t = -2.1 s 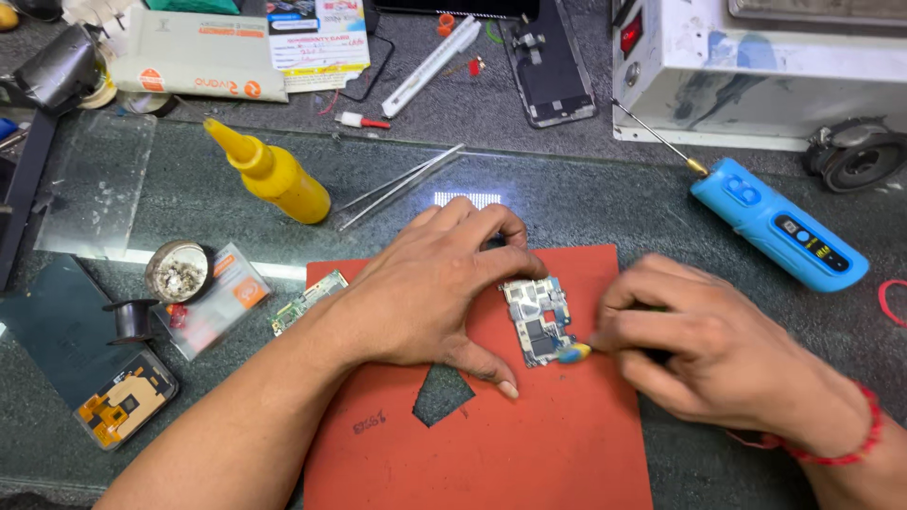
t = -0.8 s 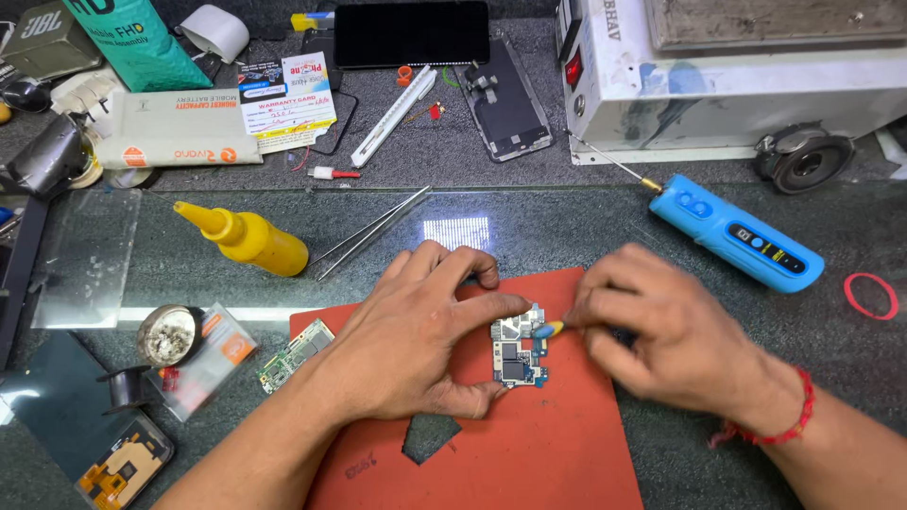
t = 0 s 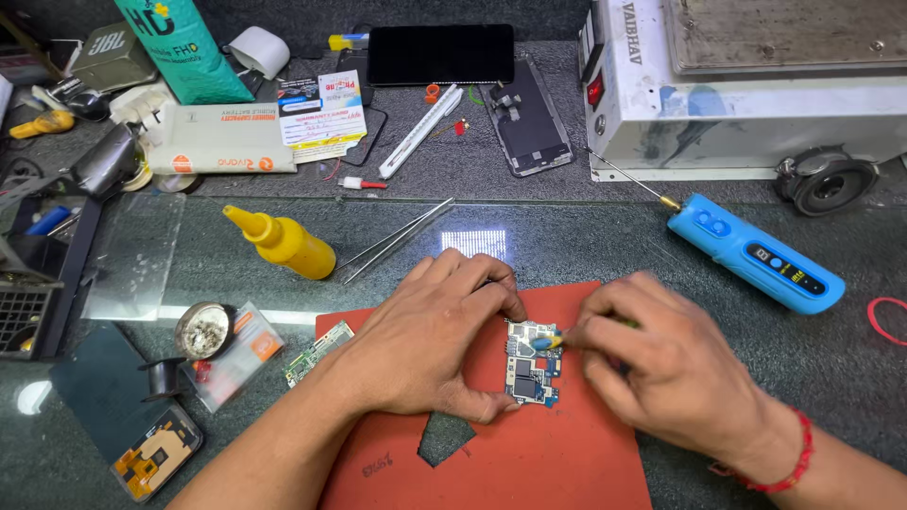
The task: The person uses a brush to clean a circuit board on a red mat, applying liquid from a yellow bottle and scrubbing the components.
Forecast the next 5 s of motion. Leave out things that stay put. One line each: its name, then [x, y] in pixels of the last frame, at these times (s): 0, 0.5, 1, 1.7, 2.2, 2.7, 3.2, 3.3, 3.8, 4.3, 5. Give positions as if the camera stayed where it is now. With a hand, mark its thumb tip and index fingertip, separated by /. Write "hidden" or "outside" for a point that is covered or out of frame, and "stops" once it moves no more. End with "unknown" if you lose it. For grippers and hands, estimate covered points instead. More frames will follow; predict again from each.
blue, yellow and green toothbrush: [560, 340] [537, 338] [529, 356] [535, 343] [526, 361] [529, 360] [540, 341] [534, 349] [540, 361] [531, 348] [573, 342]
right hand: [582, 363]/[574, 348] [567, 364]/[561, 350] [565, 362]/[559, 351] [562, 357]/[554, 348] [560, 366]/[552, 355] [563, 365]/[551, 352] [568, 358]/[556, 344] [566, 360]/[559, 348] [575, 364]/[565, 354] [578, 357]/[569, 345] [605, 358]/[592, 344]

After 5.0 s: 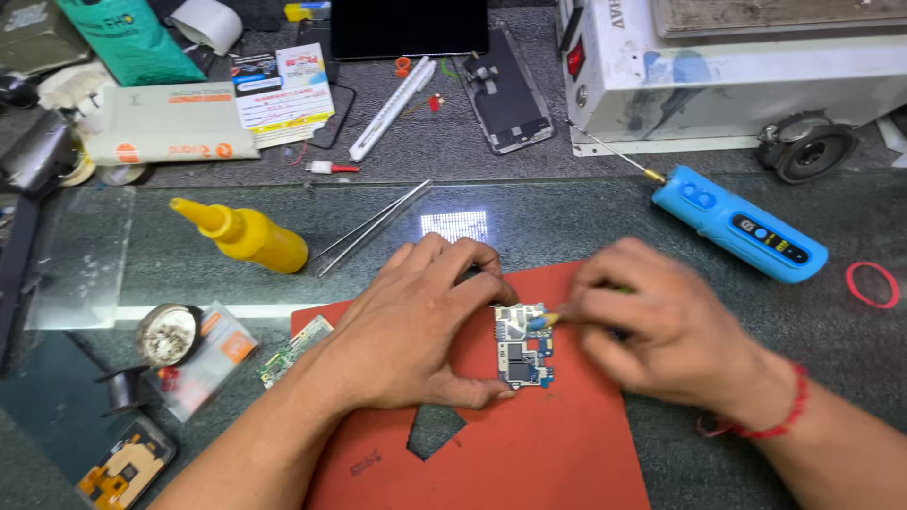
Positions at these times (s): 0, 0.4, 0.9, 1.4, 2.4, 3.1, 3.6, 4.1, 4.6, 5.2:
blue and silver phone circuit board: [523, 347] [526, 361] [520, 365] [519, 355] [494, 357] [484, 353] stops
blue, yellow and green toothbrush: [556, 317] [541, 351] [530, 332] [571, 305] [504, 368] [519, 343] [529, 351] [519, 363] [510, 358] [497, 329]
left hand: [499, 404]/[506, 305] [490, 412]/[505, 312] [491, 410]/[504, 303] [501, 404]/[487, 308] [478, 408]/[470, 316] [463, 406]/[461, 312] stops
right hand: [589, 331]/[575, 319] [581, 345]/[571, 341] [576, 335]/[566, 330] [593, 323]/[580, 311] [529, 360]/[513, 350] [550, 356]/[531, 349] [554, 355]/[536, 351] [543, 358]/[524, 351] [538, 348]/[520, 340] [525, 331]/[513, 325]

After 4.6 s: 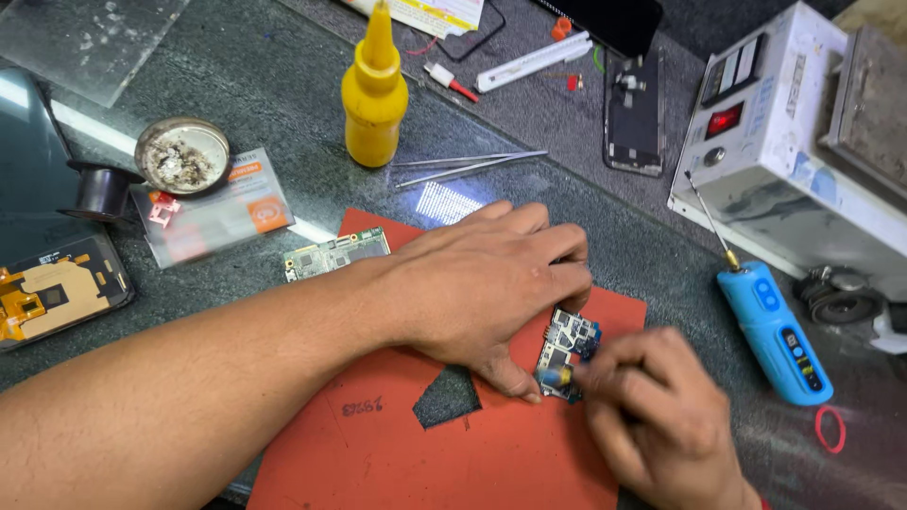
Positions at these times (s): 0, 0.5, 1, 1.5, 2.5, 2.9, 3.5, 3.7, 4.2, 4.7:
blue and silver phone circuit board: [567, 354] [565, 356] [565, 360] [567, 359] [565, 355] [564, 355] [579, 359] [590, 362] [609, 356] [629, 306]
blue, yellow and green toothbrush: [571, 374] [571, 340] [590, 333] [595, 337] [593, 343] [589, 340] [691, 326] [677, 311] [665, 351] [707, 339]
left hand: [516, 400]/[559, 307] [517, 399]/[561, 310] [517, 402]/[560, 311] [521, 403]/[560, 312] [519, 403]/[559, 308] [519, 404]/[560, 305] [542, 413]/[578, 303] [551, 404]/[589, 310] [564, 384]/[631, 313] [613, 356]/[634, 276]
right hand: [604, 376]/[597, 362] [597, 354]/[598, 344] [603, 346]/[600, 335] [608, 351]/[606, 342] [608, 361]/[605, 352] [607, 365]/[609, 351] [690, 334]/[693, 321] [690, 327]/[680, 314] [637, 346]/[618, 325] [662, 330]/[648, 315]

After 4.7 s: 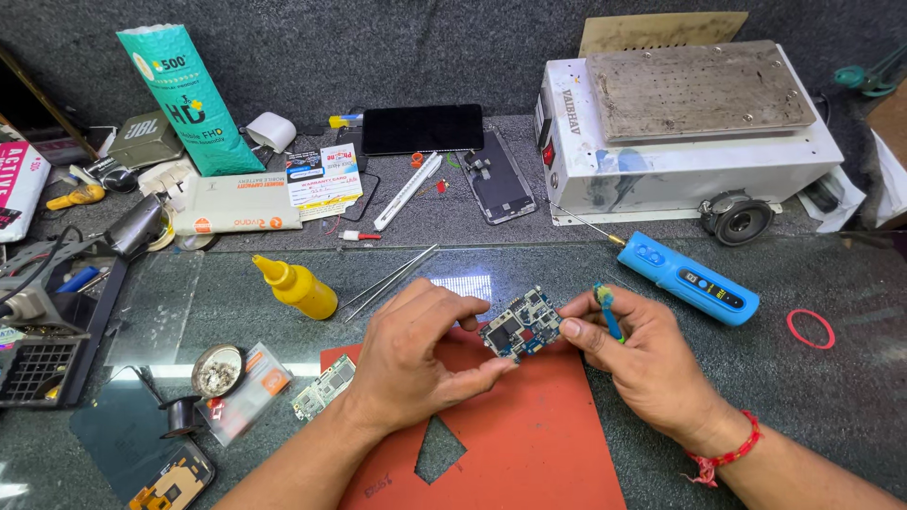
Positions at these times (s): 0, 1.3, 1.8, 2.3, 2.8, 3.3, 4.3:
blue and silver phone circuit board: [522, 326] [513, 418] [509, 408] [503, 414] [501, 408] [492, 410] [492, 417]
blue, yellow and green toothbrush: [611, 317] [567, 384] [547, 377] [533, 396] [512, 379] [500, 382] [511, 388]
left hand: [512, 371]/[487, 309] [467, 446]/[493, 384] [464, 425]/[492, 374] [459, 426]/[488, 377] [456, 426]/[485, 375] [450, 429]/[479, 375] [455, 432]/[479, 380]
right hand: [572, 329]/[562, 321] [560, 408]/[547, 383] [564, 381]/[538, 363] [555, 410]/[517, 410] [531, 404]/[497, 409] [522, 402]/[492, 407] [528, 396]/[500, 400]

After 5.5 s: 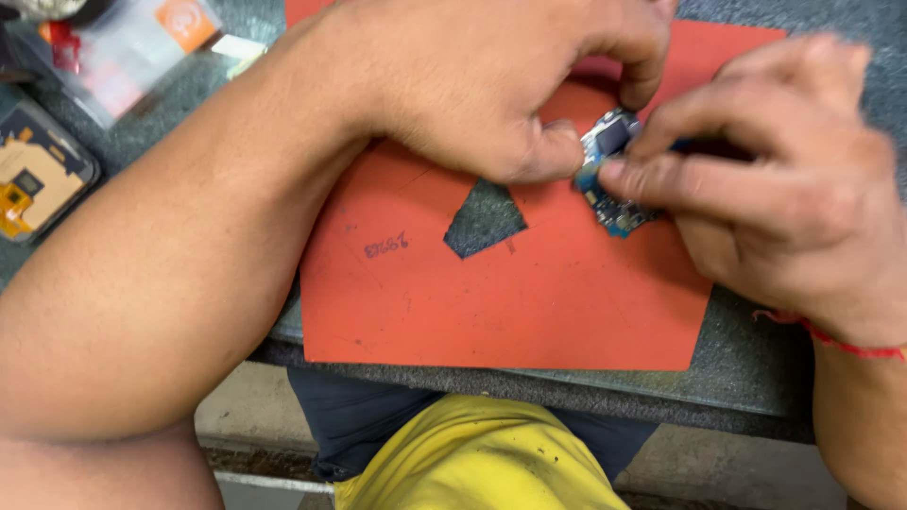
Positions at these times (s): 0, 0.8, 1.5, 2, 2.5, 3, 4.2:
blue and silver phone circuit board: [618, 173] [609, 168] [625, 181] [628, 133] [642, 199] [595, 237] [591, 236]
blue, yellow and green toothbrush: [624, 160] [638, 172] [670, 145] [665, 165] [679, 231] [618, 254] [625, 238]
left hand: [586, 165]/[626, 105] [574, 161]/[597, 99] [543, 201]/[596, 106] [546, 166]/[592, 57] [590, 267]/[553, 176] [584, 296]/[589, 192] [588, 297]/[583, 182]
right hand: [650, 181]/[623, 182] [651, 201]/[635, 196] [673, 166]/[641, 171] [738, 206]/[680, 173] [680, 280]/[688, 230] [640, 296]/[642, 259] [659, 276]/[632, 235]

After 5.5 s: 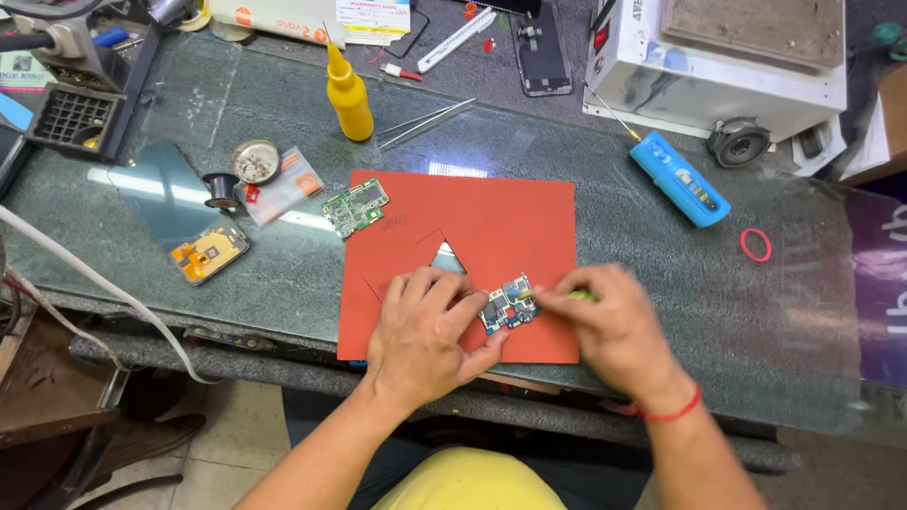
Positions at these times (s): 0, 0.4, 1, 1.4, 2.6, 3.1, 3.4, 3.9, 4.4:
blue, yellow and green toothbrush: [543, 295] [540, 290] [534, 306] [533, 299] [506, 304] [527, 314] [535, 301] [548, 296] [527, 324]
right hand: [572, 316]/[538, 302] [563, 297]/[525, 291] [567, 324]/[533, 314] [561, 324]/[530, 313] [539, 357]/[515, 326] [559, 313]/[536, 303] [559, 311]/[538, 301] [560, 312]/[547, 302] [556, 309]/[548, 300]

